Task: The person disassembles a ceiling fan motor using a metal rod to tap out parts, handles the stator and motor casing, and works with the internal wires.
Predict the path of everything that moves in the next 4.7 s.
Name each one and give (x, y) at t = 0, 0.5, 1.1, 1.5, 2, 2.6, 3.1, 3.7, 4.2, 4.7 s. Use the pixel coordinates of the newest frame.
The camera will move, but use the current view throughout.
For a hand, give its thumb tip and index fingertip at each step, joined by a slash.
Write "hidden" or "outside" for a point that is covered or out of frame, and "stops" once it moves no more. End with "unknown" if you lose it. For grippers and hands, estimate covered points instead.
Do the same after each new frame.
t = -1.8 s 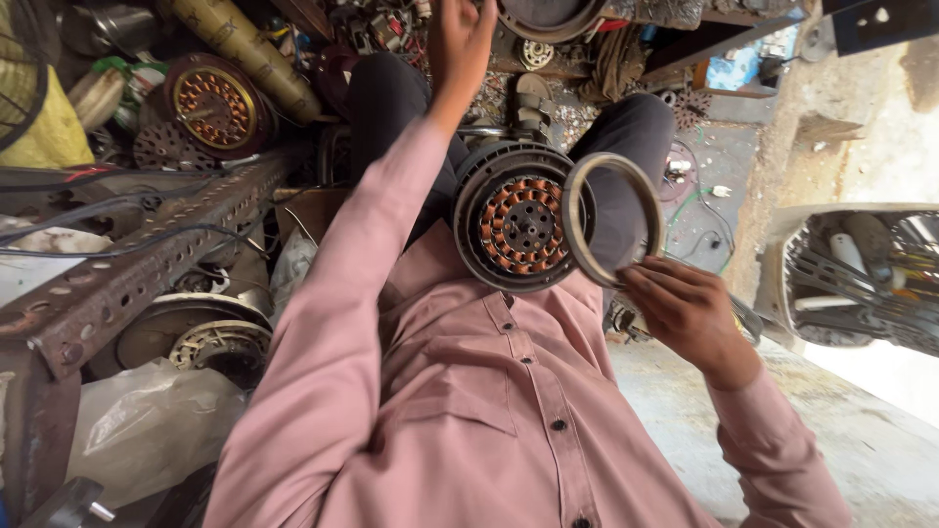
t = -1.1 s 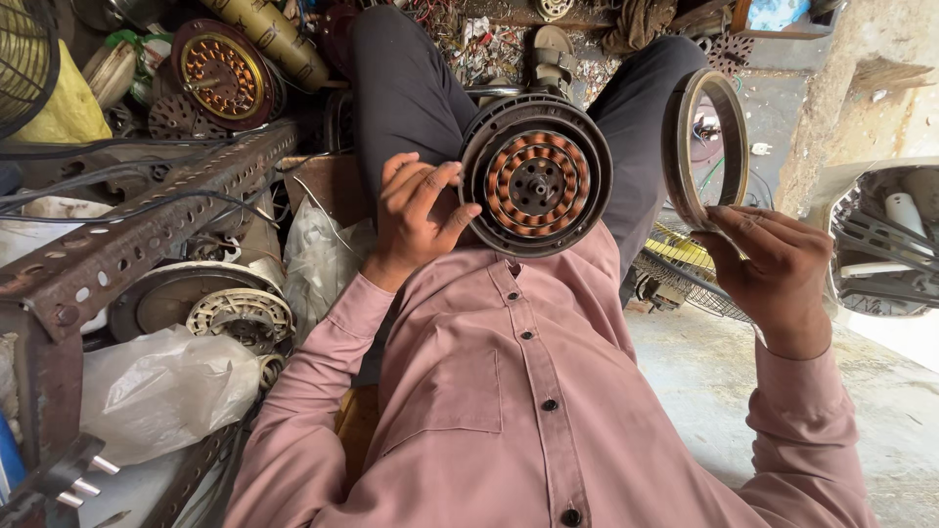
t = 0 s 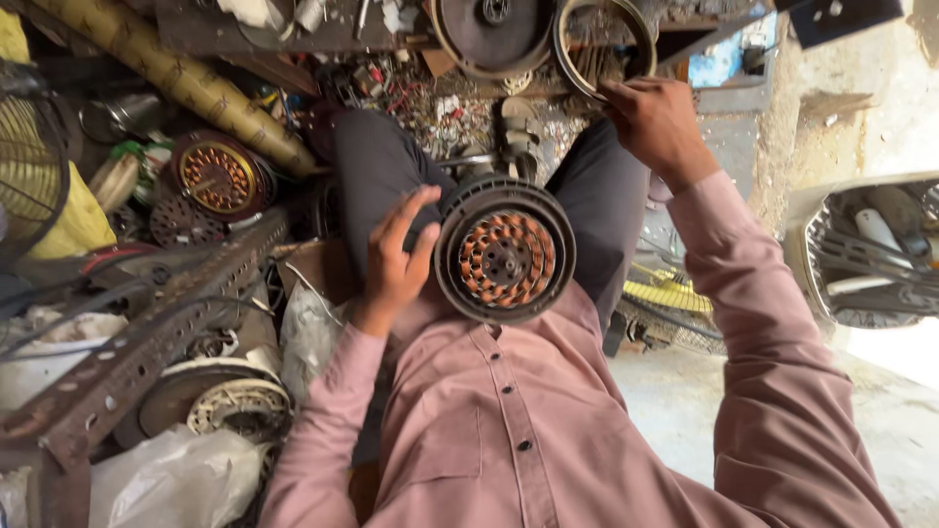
fan motor cover with copper stator, shaft and wires: (505, 257) (508, 258) (523, 256) (539, 244) (499, 236) (521, 248) (548, 259) (561, 277) (569, 278) (557, 262)
left hand: (439, 226)/(435, 191) (442, 249)/(440, 234) (460, 240)/(464, 244) (488, 255)/(481, 248) (463, 247)/(449, 238) (494, 268)/(482, 255) (532, 297)/(516, 278) (558, 327)/(541, 304) (566, 337)/(548, 310) (555, 311)/(538, 289)

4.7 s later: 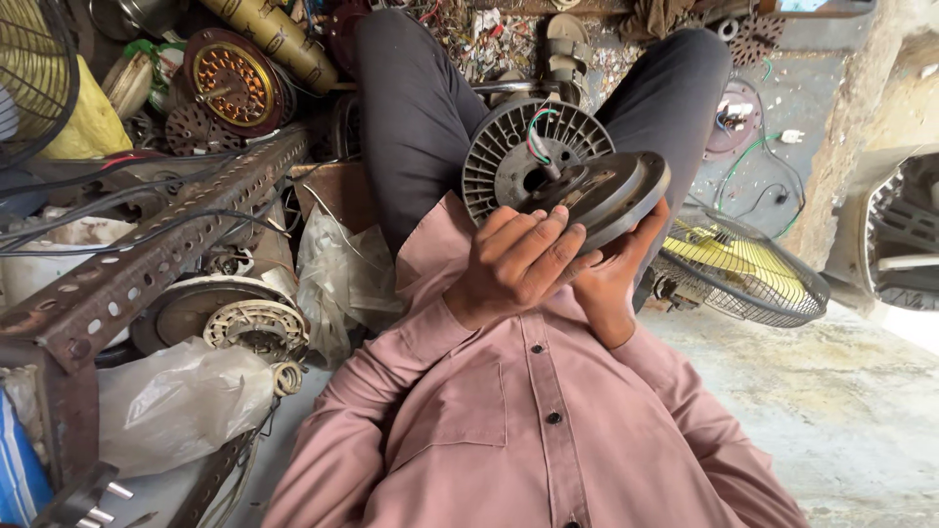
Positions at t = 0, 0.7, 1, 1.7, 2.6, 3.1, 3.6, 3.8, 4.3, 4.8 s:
fan motor cover with copper stator, shaft and wires: (599, 199) (575, 215) (563, 227) (559, 214) (569, 206) (573, 187) (562, 193) stops
left hand: (592, 253)/(577, 225) (571, 273)/(551, 236) (510, 167)/(512, 134) (500, 141)/(490, 110) (504, 180)/(494, 155) (545, 217)/(528, 207) (552, 227)/(538, 209) (553, 227)/(541, 212) (553, 225)/(541, 175) (553, 197)/(544, 144)
right hand: (568, 237)/(646, 191) (660, 205)/(630, 164) (654, 204)/(621, 187) (649, 177)/(617, 173) (630, 142)/(600, 132) (652, 147)/(614, 111) (630, 167)/(603, 131) (617, 168)/(605, 135) (560, 221)/(566, 204) (568, 214)/(583, 190)

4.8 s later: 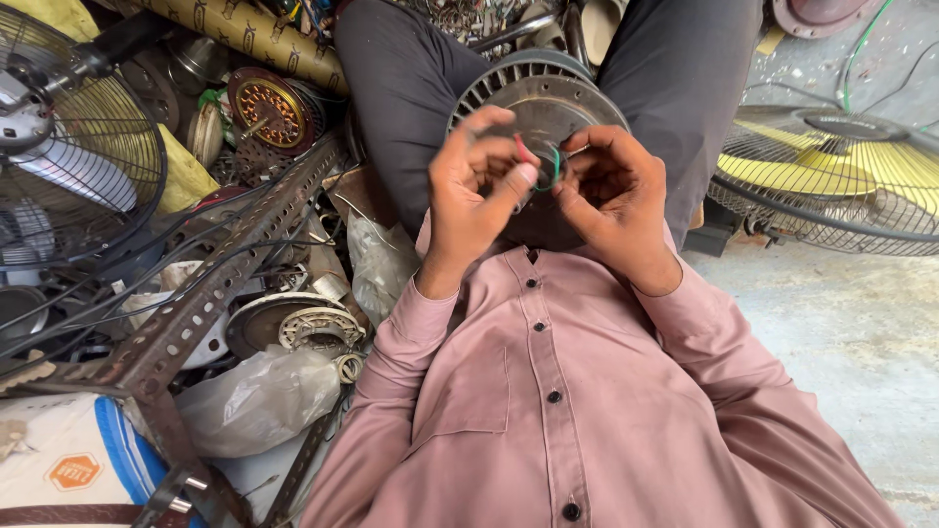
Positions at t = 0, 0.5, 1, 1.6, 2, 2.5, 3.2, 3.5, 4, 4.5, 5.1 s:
left hand: (532, 169)/(510, 112) (545, 166)/(525, 110) (511, 131)/(497, 92) (548, 174)/(537, 162) (514, 184)/(500, 171) (517, 187)/(519, 165) (538, 181)/(514, 161) (530, 166)/(511, 174) (526, 224)/(505, 200) (528, 232)/(508, 207) (530, 226)/(509, 199)
right hand: (555, 184)/(568, 152) (565, 172)/(570, 161) (570, 161)/(575, 158) (558, 167)/(563, 165) (572, 174)/(570, 157) (567, 178)/(561, 165) (557, 165)/(560, 155) (550, 170)/(555, 155) (577, 199)/(540, 161) (572, 205)/(544, 170) (551, 195)/(537, 180)

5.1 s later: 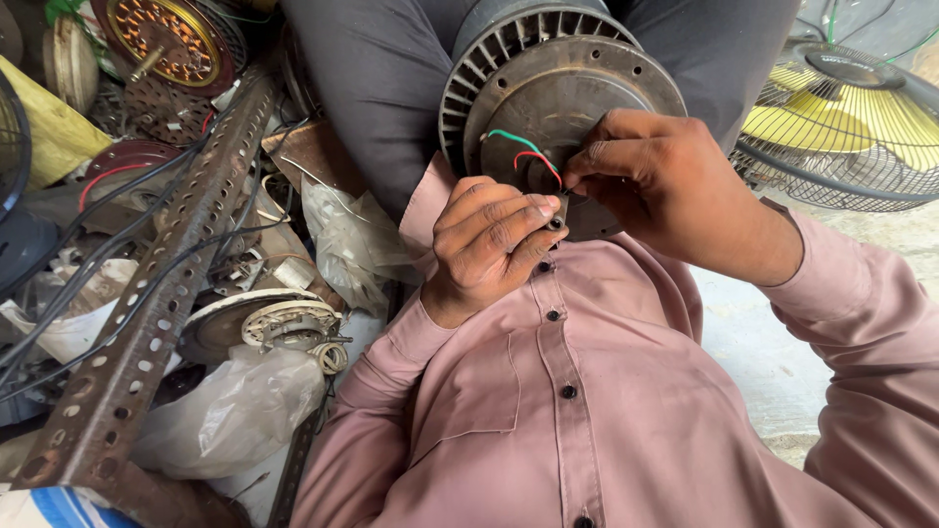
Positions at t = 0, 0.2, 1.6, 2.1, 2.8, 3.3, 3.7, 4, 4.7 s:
fan motor cover with copper stator, shaft and wires: (574, 138) (574, 137) (574, 147) (587, 149) (575, 157) (567, 146) (560, 139) (573, 142) (577, 144)
left hand: (565, 230)/(549, 206) (567, 227)/(548, 205) (560, 220)/(566, 207) (556, 206)/(553, 201) (519, 188)/(525, 198) (572, 249)/(547, 207) (503, 214)/(489, 207) (568, 178)/(544, 142) (581, 185)/(558, 180)
right hand: (588, 190)/(576, 176) (590, 186)/(580, 171) (598, 181)/(582, 155) (566, 198)/(572, 168) (572, 195)/(594, 176) (599, 150)/(585, 128) (567, 126)/(564, 112) (590, 152)/(597, 142) (599, 158)/(604, 153)

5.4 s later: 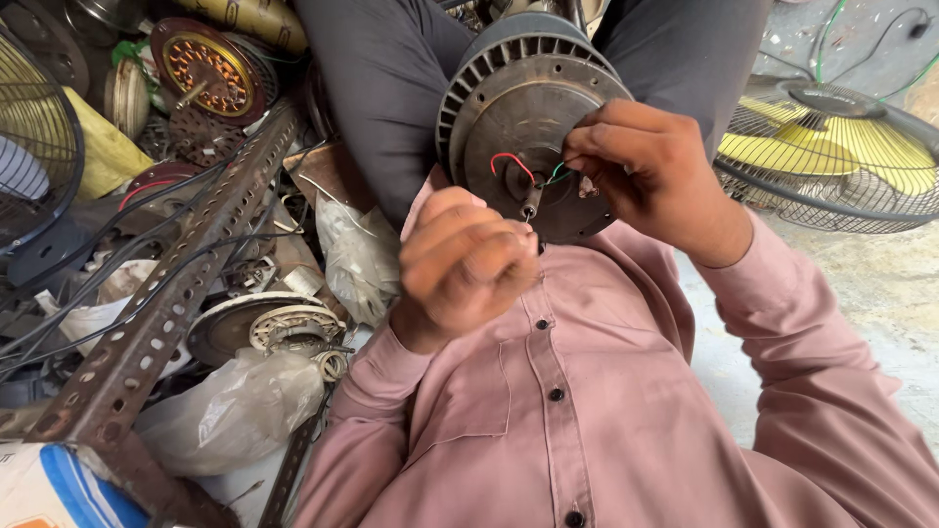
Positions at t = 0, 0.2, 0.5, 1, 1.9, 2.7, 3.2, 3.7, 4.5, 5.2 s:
left hand: (540, 236)/(522, 229) (532, 240)/(524, 222) (515, 224)/(514, 224) (519, 220)/(504, 212) (526, 217)/(511, 207) (534, 221)/(519, 202) (528, 221)/(516, 193) (522, 223)/(534, 213) (490, 230)/(477, 228) (541, 210)/(524, 213)
right hand: (585, 160)/(572, 143) (581, 163)/(566, 144) (568, 181)/(549, 159) (554, 193)/(534, 176) (567, 179)/(546, 164) (552, 176)/(538, 136) (545, 177)/(530, 147) (547, 175)/(527, 158) (518, 164)/(514, 152) (552, 177)/(554, 166)

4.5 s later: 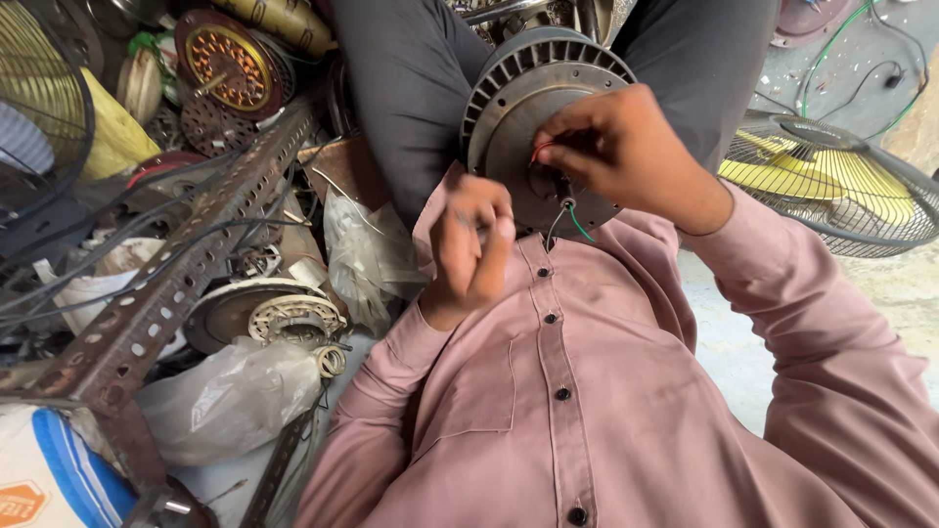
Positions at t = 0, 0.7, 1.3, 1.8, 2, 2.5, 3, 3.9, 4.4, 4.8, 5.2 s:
left hand: (514, 216)/(502, 211) (566, 196)/(550, 199) (558, 233)/(551, 220) (553, 243)/(547, 232) (550, 241)/(547, 231) (556, 231)/(554, 221) (562, 228)/(559, 215) (563, 215)/(555, 194) (561, 212)/(552, 190) (576, 218)/(571, 192) (557, 222)/(537, 197)
right hand: (543, 156)/(539, 143) (575, 169)/(578, 158) (586, 171)/(574, 151) (581, 177)/(564, 164) (577, 180)/(560, 170) (604, 181)/(547, 164) (593, 187)/(554, 165) (584, 177)/(571, 167) (579, 179)/(568, 167) stops

